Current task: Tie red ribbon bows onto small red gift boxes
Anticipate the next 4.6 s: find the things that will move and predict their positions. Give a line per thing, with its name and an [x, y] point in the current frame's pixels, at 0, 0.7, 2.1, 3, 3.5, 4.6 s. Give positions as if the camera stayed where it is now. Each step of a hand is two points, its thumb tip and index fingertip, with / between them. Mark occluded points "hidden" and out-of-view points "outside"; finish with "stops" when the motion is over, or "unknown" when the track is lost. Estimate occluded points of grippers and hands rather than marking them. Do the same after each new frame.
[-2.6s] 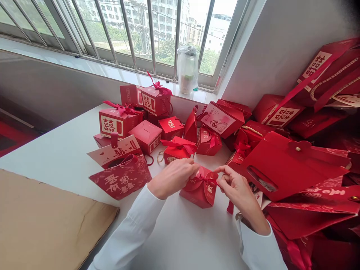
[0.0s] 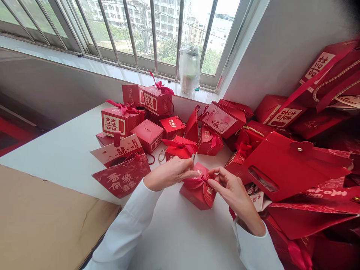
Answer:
small red gift box with curved flaps: [199, 190] [198, 192] [206, 206] stops
red satin ribbon: [203, 179] [204, 183] [210, 198] [212, 197] [208, 201] [210, 199]
left hand: [198, 172]/[190, 176] [196, 179]/[186, 179] [202, 205]/[193, 202] [202, 207]/[193, 205] [205, 219]/[195, 211] [202, 205]/[195, 198]
right hand: [209, 178]/[208, 177] [212, 184]/[217, 193] [221, 193]/[225, 201] [220, 194]/[225, 203] [216, 196]/[221, 204] [219, 196]/[222, 204]

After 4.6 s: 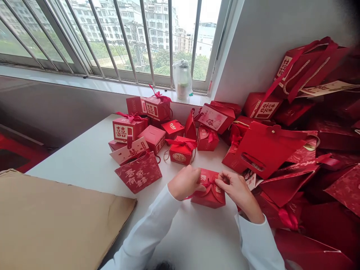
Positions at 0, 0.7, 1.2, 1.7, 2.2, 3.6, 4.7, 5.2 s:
red satin ribbon: [211, 183] [211, 180] [214, 178] [214, 179] [216, 179] [214, 171] [214, 175] [214, 175]
left hand: [204, 188]/[198, 183] [209, 187]/[203, 185] [217, 183]/[216, 182] [216, 184]/[216, 181] [214, 180]/[215, 179] [219, 182]/[210, 168] [218, 172]/[217, 174] [217, 172]/[213, 175]
right hand: [218, 180]/[221, 186] [217, 179]/[221, 184] [217, 178]/[221, 183] [217, 177]/[220, 183] [225, 181]/[225, 185] [219, 162]/[219, 167] [226, 184]/[216, 177] [219, 171]/[215, 174]

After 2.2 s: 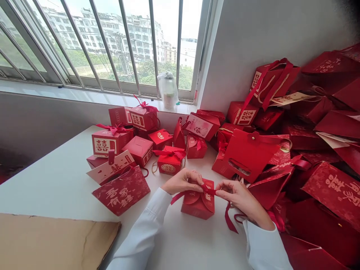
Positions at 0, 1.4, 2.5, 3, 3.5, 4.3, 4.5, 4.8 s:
red satin ribbon: [207, 190] [204, 182] [205, 185] [204, 186] [206, 186] [204, 186] [203, 185] [200, 186]
left hand: [205, 192]/[205, 190] [209, 193]/[200, 179] [208, 182]/[207, 184] [207, 183]/[204, 186] [207, 185]/[203, 187] [204, 187]/[201, 179] [205, 185]/[200, 179] [198, 179]/[199, 175]
right hand: [215, 191]/[216, 195] [208, 172]/[209, 177] [217, 194]/[206, 188] [209, 182]/[205, 184] [214, 176]/[210, 178] [207, 186]/[201, 187] stops

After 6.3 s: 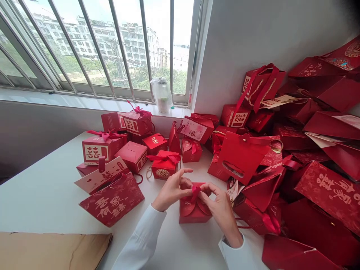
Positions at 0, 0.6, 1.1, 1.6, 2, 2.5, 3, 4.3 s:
small red gift box with curved flaps: [195, 205] [195, 205] [194, 206] [195, 206] [196, 205] [195, 205] [195, 206] [191, 213]
red satin ribbon: [196, 191] [197, 190] [196, 191] [195, 191] [194, 192] [191, 193] [200, 191] [199, 197]
left hand: [196, 191]/[193, 173] [197, 191]/[195, 174] [197, 191]/[194, 175] [196, 192]/[194, 175] [190, 190]/[189, 174] [179, 189]/[179, 180] [201, 185]/[199, 186] [200, 202]/[201, 190]
right hand: [198, 190]/[198, 196] [199, 189]/[198, 194] [200, 191]/[196, 192] [201, 188]/[198, 191] [204, 187]/[203, 192] [206, 189]/[204, 193] [206, 187]/[204, 192] [203, 191]/[205, 201]

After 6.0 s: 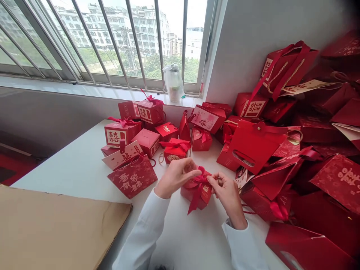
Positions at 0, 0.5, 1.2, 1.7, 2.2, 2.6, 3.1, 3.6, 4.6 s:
small red gift box with curved flaps: [197, 191] [204, 192] [201, 191] [200, 192] [199, 191] [200, 190] [199, 191] [198, 192] [198, 194]
left hand: [203, 177]/[200, 180] [202, 167]/[203, 174] [200, 167]/[202, 173] [206, 177]/[202, 178] [204, 179]/[200, 168] [206, 182]/[204, 181] [204, 184]/[202, 179] [205, 185]/[196, 179] [203, 184]/[204, 183]
right hand: [207, 175]/[211, 184] [208, 176]/[212, 186] [212, 176]/[214, 186] [210, 176]/[211, 184] [213, 179]/[214, 173] [209, 183]/[213, 187] [211, 174]/[215, 180] [208, 177]/[210, 174] [207, 179]/[207, 173]

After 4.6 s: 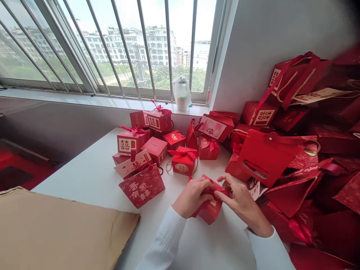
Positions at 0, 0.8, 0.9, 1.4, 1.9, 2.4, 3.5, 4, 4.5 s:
left hand: [212, 194]/[214, 194] [211, 194]/[216, 193] [212, 195]/[216, 192] [213, 181]/[217, 183] [210, 181]/[218, 182] [215, 187]/[215, 179] [216, 191]/[216, 172] [214, 185]/[214, 173] [210, 184]/[207, 167]
right hand: [216, 189]/[217, 183] [223, 193]/[220, 182] [222, 193]/[220, 182] [215, 190]/[215, 182] [218, 186]/[224, 180] [218, 183]/[223, 180] [219, 189]/[221, 181] [219, 191]/[219, 181] [218, 187]/[222, 181]

